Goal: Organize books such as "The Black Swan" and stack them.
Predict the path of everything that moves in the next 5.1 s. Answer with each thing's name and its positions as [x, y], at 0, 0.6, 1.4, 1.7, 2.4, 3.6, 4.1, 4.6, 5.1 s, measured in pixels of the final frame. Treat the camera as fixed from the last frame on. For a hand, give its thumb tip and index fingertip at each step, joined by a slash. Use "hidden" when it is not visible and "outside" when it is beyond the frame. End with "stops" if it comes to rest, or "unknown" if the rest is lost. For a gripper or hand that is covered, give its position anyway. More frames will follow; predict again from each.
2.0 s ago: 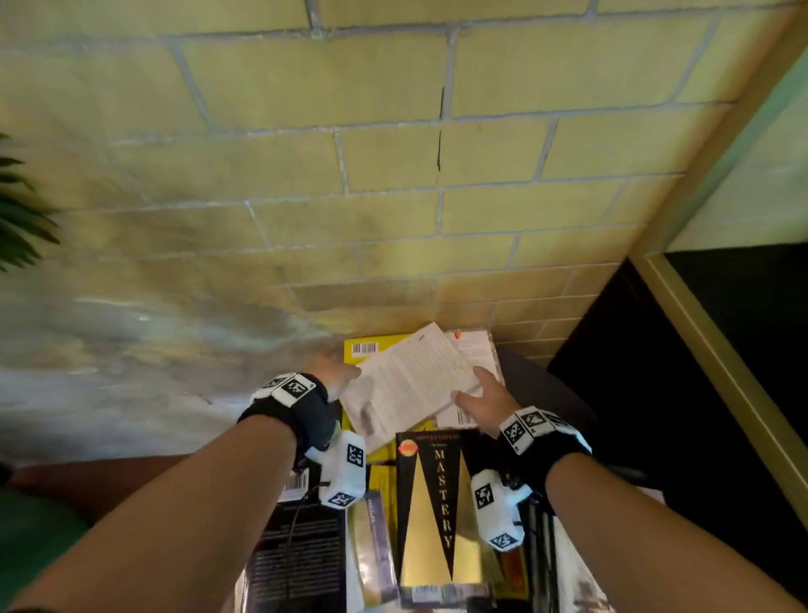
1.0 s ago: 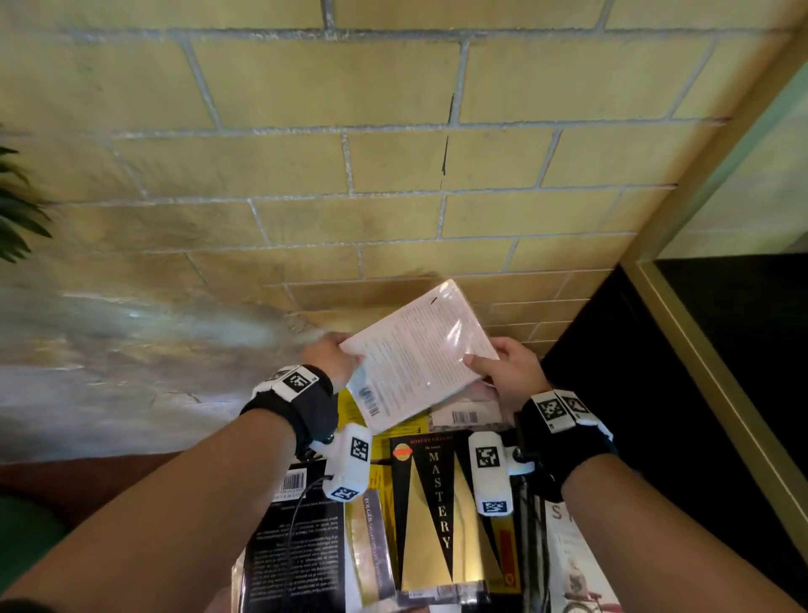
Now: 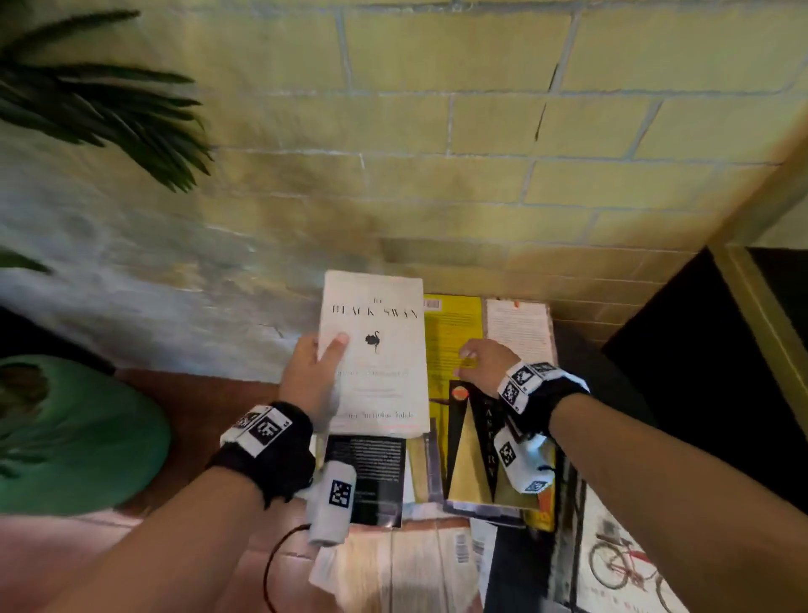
white book The Black Swan: [372, 354] [351, 394] [328, 403] [330, 406] [318, 382] [287, 482] [287, 482] [287, 482] [307, 458]
yellow book A Thousand Brains: [452, 341] [452, 341] [417, 341] [418, 346] [415, 322] [477, 376] [303, 596] [370, 554] [405, 501]
left hand: [346, 331]/[343, 344] [380, 426]/[355, 395] [380, 423]/[369, 396] [379, 425]/[370, 398] [382, 422]/[368, 387] [387, 420]/[381, 387] [381, 396]/[390, 390] [411, 479]/[392, 418] [392, 447]/[364, 392]
right hand: [452, 370]/[460, 356] [439, 404]/[425, 352] [449, 390]/[445, 350] [447, 393]/[448, 358] [417, 355]/[400, 349] [476, 290]/[502, 275] [365, 410]/[363, 407] [388, 444]/[382, 394] [446, 438]/[510, 414]

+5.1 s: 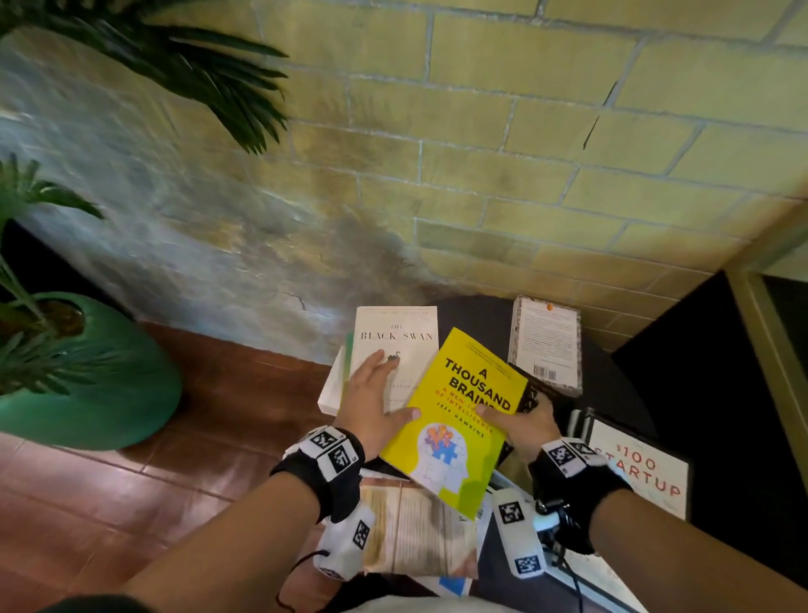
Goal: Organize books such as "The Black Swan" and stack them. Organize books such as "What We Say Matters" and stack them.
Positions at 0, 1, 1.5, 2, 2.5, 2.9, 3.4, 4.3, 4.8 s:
white book The Black Swan: [395, 363] [406, 372] [427, 372] [448, 357] [491, 357] [549, 372] [607, 394] [655, 389] [714, 430]
yellow book A Thousand Brains: [454, 421] [495, 393] [517, 395] [491, 382] [500, 388] [551, 381] [589, 387] [609, 394] [593, 332]
left hand: [416, 407]/[395, 356] [408, 395]/[386, 372] [394, 380]/[392, 359] [412, 360]/[415, 350] [471, 381]/[450, 354] [471, 338]/[473, 336] [480, 335]/[489, 338] [513, 324]/[512, 335] [532, 382]/[526, 340]
right hand: [466, 405]/[522, 398] [510, 383]/[516, 370] [532, 383]/[539, 374] [517, 374]/[513, 362] [521, 382]/[528, 360] [578, 378]/[584, 361] [577, 361]/[567, 342] [596, 368]/[583, 348] [585, 408]/[607, 367]

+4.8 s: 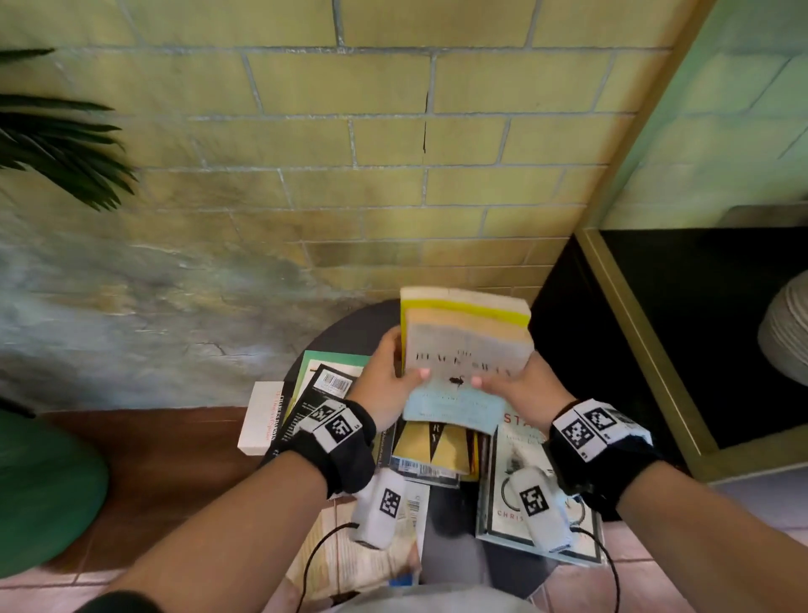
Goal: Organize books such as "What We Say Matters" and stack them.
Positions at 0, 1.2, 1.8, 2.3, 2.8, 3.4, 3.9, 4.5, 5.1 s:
white book The Black Swan: [462, 374] [462, 370] [545, 455] [555, 463] [548, 462] [545, 461] [544, 462] [546, 462] [546, 451]
left hand: [424, 370]/[413, 333] [421, 369]/[416, 331] [511, 434]/[514, 441] [525, 460]/[519, 446] [519, 463]/[514, 444] [520, 472]/[511, 462] [525, 470]/[511, 457] [539, 475]/[516, 465] [542, 461]/[501, 459]
right hand: [470, 380]/[484, 340] [479, 388]/[491, 360] [576, 456]/[567, 464] [587, 464]/[578, 473] [581, 462]/[581, 465] [571, 459]/[569, 462] [576, 459]/[575, 460] [563, 472]/[564, 481] [564, 464]/[558, 467]

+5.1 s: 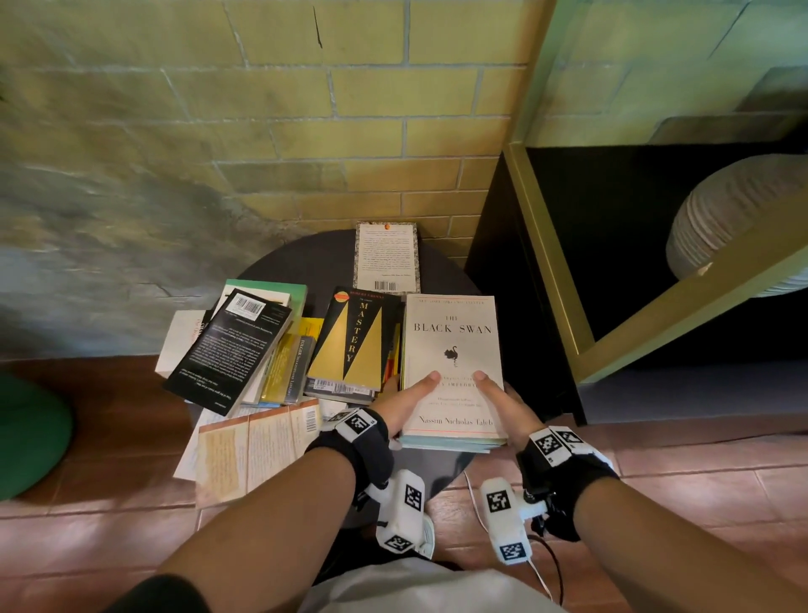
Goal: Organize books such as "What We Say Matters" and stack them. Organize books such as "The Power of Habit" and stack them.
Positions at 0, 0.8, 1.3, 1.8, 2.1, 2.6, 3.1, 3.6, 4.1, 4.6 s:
bunch of books topped by a black paperback: [229, 351] [229, 351] [241, 351] [243, 350] [246, 349] [264, 343] [311, 342] [309, 345] [294, 341] [289, 348]
green and blue book What We Say Matters: [268, 293] [268, 293] [268, 293] [268, 293] [268, 293] [261, 322] [280, 335] [212, 312] [239, 338] [239, 303]
left hand: [440, 371]/[412, 375] [260, 367]/[264, 360] [202, 377]/[180, 371] [215, 374]/[205, 363] [218, 374]/[222, 372] [210, 347]/[215, 364] [209, 352]/[215, 353] [139, 338]/[145, 340] [163, 362]/[165, 370] [176, 320]/[183, 326]
right hand: [467, 376]/[471, 383] [377, 343]/[367, 339] [276, 388]/[294, 378] [235, 351]/[312, 341] [230, 353]/[305, 361] [246, 356]/[302, 357] [304, 360]/[337, 364] [300, 360]/[338, 363] [290, 360]/[307, 366] [291, 366]/[304, 364]

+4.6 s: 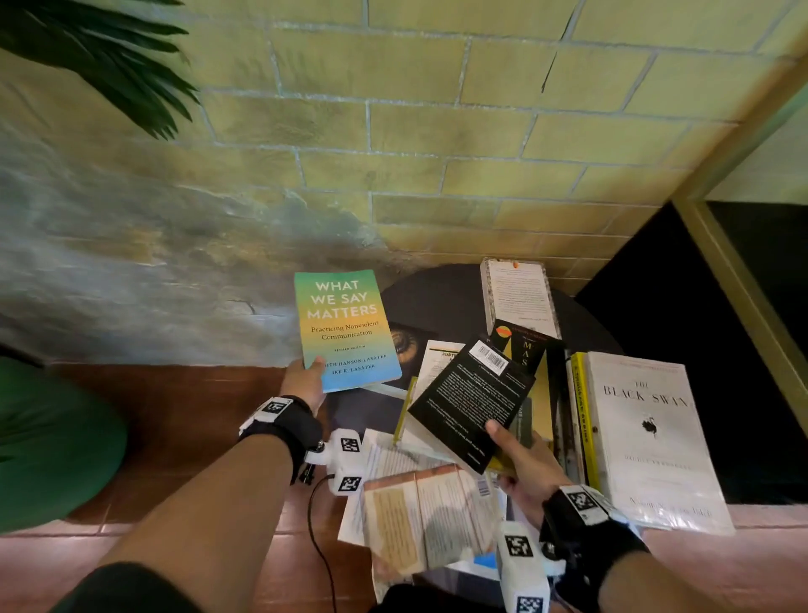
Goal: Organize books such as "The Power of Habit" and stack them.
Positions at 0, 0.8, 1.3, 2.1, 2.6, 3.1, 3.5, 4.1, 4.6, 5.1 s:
bunch of books topped by a black paperback: [471, 403] [440, 358] [421, 366] stops
green and blue book What We Say Matters: [346, 330] [287, 345] [291, 328] [475, 316] [632, 407] [638, 430] [644, 432] [649, 431] [663, 432] [663, 432]
left hand: [322, 357]/[322, 361] [260, 378]/[262, 378] [258, 369]/[259, 363] [417, 332]/[435, 319] [592, 427]/[596, 402] [621, 452]/[632, 423] [631, 459]/[625, 431] [661, 472]/[631, 464] [523, 441]/[510, 450] [502, 414]/[510, 431]
right hand: [484, 427]/[488, 422] [434, 369]/[457, 388] [450, 407]/[458, 415] [525, 351]/[515, 327] [684, 448]/[686, 405] [679, 482]/[708, 418] [673, 495]/[703, 424] [667, 496]/[682, 423] [628, 443]/[621, 400] [515, 484]/[512, 467]

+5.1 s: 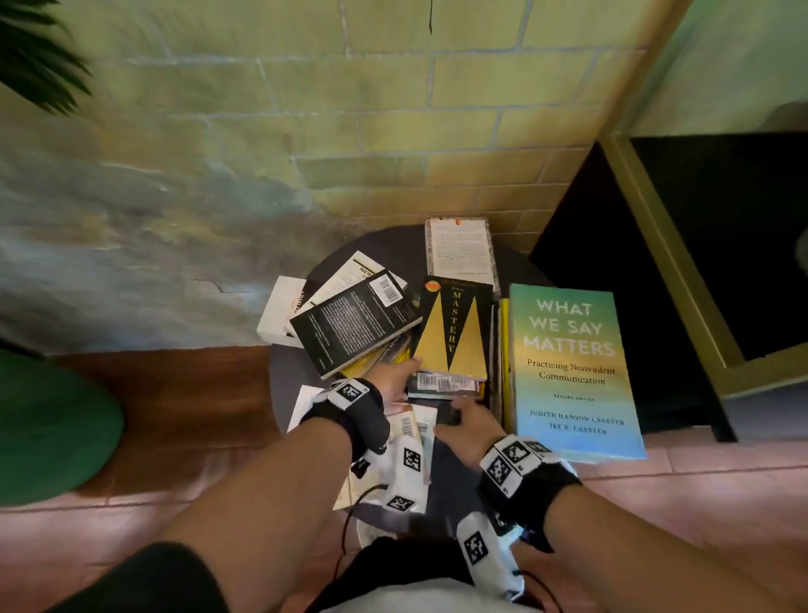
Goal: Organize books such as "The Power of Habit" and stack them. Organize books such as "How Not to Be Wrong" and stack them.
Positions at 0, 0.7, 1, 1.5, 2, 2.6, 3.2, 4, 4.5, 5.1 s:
black and gold Mastery book bunched with a grey book: [453, 331] [455, 317] [451, 320] [409, 267] [375, 299] [374, 294] [373, 293] [375, 295] [374, 293] [387, 291]
yellow book with red label and barcode: [452, 373] [452, 373] [452, 373] [452, 373] [452, 373] [438, 334] [439, 328] [445, 323] [443, 308] [515, 248]
left hand: [420, 363]/[427, 378] [440, 336]/[448, 354] [425, 326]/[435, 346] [362, 295]/[365, 306] [331, 303]/[326, 320] [326, 302]/[330, 324] [326, 300]/[328, 325] [321, 302]/[315, 317] [324, 302]/[321, 322] [344, 298]/[342, 322]
right hand: [435, 428]/[439, 414] [435, 409]/[452, 394] [448, 410]/[459, 403] [441, 402]/[448, 399] [433, 390]/[441, 392] [437, 352]/[437, 357] [442, 335]/[432, 344] [437, 334]/[433, 342] [435, 322]/[439, 314] [516, 260]/[521, 250]

